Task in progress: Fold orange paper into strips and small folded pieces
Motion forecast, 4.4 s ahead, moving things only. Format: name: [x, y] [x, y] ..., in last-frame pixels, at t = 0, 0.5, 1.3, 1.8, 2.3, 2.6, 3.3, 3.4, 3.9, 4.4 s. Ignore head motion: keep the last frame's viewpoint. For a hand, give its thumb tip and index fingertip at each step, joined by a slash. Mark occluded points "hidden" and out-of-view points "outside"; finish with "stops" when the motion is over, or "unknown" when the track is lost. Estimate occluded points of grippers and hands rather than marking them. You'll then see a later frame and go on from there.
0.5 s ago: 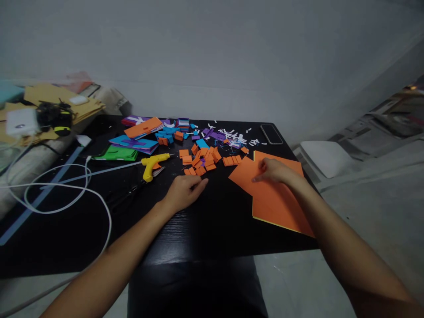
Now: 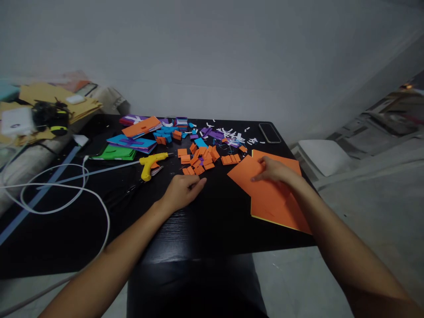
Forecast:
orange paper sheet: [256, 178] [226, 188] [202, 197] [198, 205] [196, 218] [194, 218] [191, 219] [190, 219] [185, 220] [185, 220]
left hand: [205, 180]/[193, 192] [195, 170]/[196, 180] [209, 180]/[209, 169] [212, 187]/[208, 173] [208, 180]/[208, 181] [207, 180]/[208, 181] [208, 181]/[206, 183] stops
right hand: [252, 179]/[257, 164] [239, 172]/[236, 169] [202, 182]/[207, 183] [215, 172]/[215, 172] [209, 181]/[211, 177] [210, 182]/[208, 175] [210, 185]/[209, 178] [209, 186]/[208, 180] stops

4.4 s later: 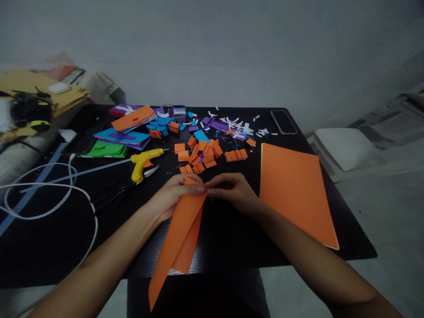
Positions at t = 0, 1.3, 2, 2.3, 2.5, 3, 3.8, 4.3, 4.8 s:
orange paper sheet: [178, 234] [177, 235] [177, 236] [177, 236] [178, 236] [184, 226] [187, 221] [188, 215] [189, 212]
left hand: [207, 190]/[202, 187] [205, 190]/[202, 189] [206, 189]/[202, 188] [207, 189]/[203, 188] [209, 190]/[204, 189] [198, 172]/[196, 175] [197, 169]/[194, 172] [200, 173]/[195, 178] [207, 193]/[202, 197]
right hand: [207, 195]/[206, 186] [206, 195]/[205, 188] [207, 196]/[206, 187] [209, 187]/[210, 192] [206, 190]/[209, 196] [214, 180]/[216, 185] [214, 179]/[216, 183] [217, 177]/[219, 180] [212, 177]/[213, 176]

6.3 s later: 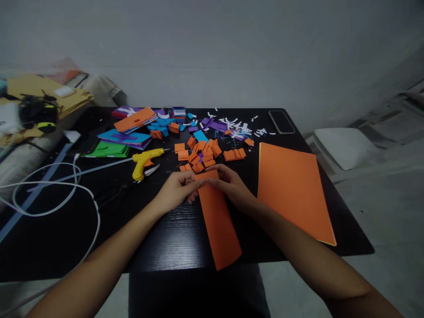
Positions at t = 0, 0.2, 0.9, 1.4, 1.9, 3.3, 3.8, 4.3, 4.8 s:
orange paper sheet: [218, 219] [220, 223] [227, 223] [228, 223] [228, 223] [228, 224] [227, 223] [220, 216] [219, 210]
left hand: [207, 181]/[195, 191] [209, 185]/[198, 192] [204, 188]/[206, 177] [203, 188]/[205, 179] [204, 187]/[205, 180] [204, 188]/[205, 178] [206, 182]/[200, 192] [200, 178]/[195, 187] [198, 174]/[192, 183]
right hand: [207, 179]/[207, 171] [207, 178]/[207, 174] [206, 183]/[210, 175] [206, 184]/[209, 176] [206, 185]/[210, 177] [205, 184]/[209, 178] [205, 183]/[208, 177] [212, 172]/[212, 167] [211, 170]/[210, 177]

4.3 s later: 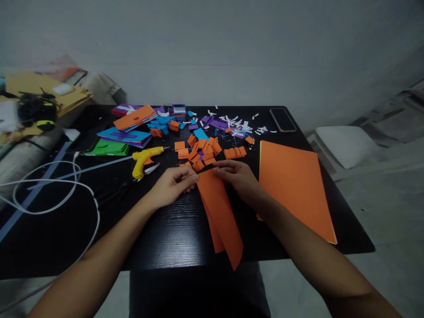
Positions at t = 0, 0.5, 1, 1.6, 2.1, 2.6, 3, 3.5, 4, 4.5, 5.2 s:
orange paper sheet: [220, 214] [220, 208] [220, 207] [223, 223] [206, 198] [198, 193] [196, 192] stops
left hand: [201, 176]/[195, 185] [198, 173]/[192, 182] [197, 172]/[190, 181] [205, 183]/[200, 189] [181, 179]/[175, 185] [188, 204]/[194, 199] [190, 206]/[195, 199] [189, 206]/[196, 201] [187, 205]/[195, 203] [187, 203]/[195, 203] [186, 205]/[191, 207]
right hand: [212, 170]/[212, 165] [211, 168]/[210, 175] [211, 170]/[210, 177] [200, 190]/[203, 199] [211, 189]/[212, 191] [214, 183]/[212, 179] [210, 192]/[202, 190] [211, 200]/[207, 201] [213, 200]/[208, 201] [212, 200]/[208, 201] [208, 191]/[204, 192]

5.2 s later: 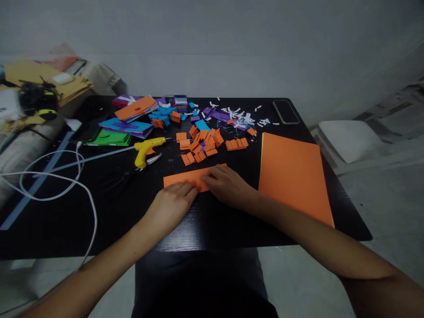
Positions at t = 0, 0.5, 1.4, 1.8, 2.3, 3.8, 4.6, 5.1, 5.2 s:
left hand: [188, 194]/[193, 196] [188, 195]/[198, 190] [188, 195]/[194, 196] [193, 189]/[202, 177] [200, 186]/[196, 171] [168, 191]/[166, 177] [188, 174]/[190, 173] [195, 190]/[194, 176] [185, 191]/[183, 177]
right hand: [210, 182]/[206, 183] [222, 172]/[215, 166] [218, 184]/[206, 180] [215, 183]/[211, 183] [215, 184]/[211, 182] [233, 181]/[219, 165] [220, 173]/[216, 170] [219, 177]/[211, 173] [219, 177]/[211, 173]

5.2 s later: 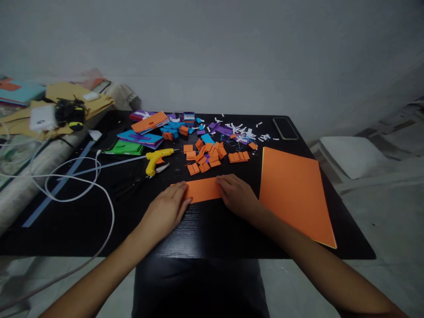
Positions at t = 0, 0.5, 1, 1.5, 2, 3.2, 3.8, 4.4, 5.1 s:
orange paper sheet: [202, 190] [197, 191] [198, 191] [201, 190] [206, 194] [206, 193] [205, 194] [204, 206] [200, 213]
left hand: [190, 199]/[188, 186] [181, 202]/[181, 189] [181, 202]/[181, 190] [180, 201]/[180, 190] [202, 188]/[201, 181] [209, 169]/[200, 178] [209, 172]/[204, 164] [217, 184]/[222, 175] [215, 191]/[217, 183]
right hand: [222, 188]/[214, 183] [201, 182]/[203, 184] [215, 176]/[219, 183] [227, 169]/[232, 177] [207, 192]/[208, 180] [220, 166]/[223, 168] [220, 168]/[217, 172] [218, 173]/[218, 174] [216, 176]/[218, 171]

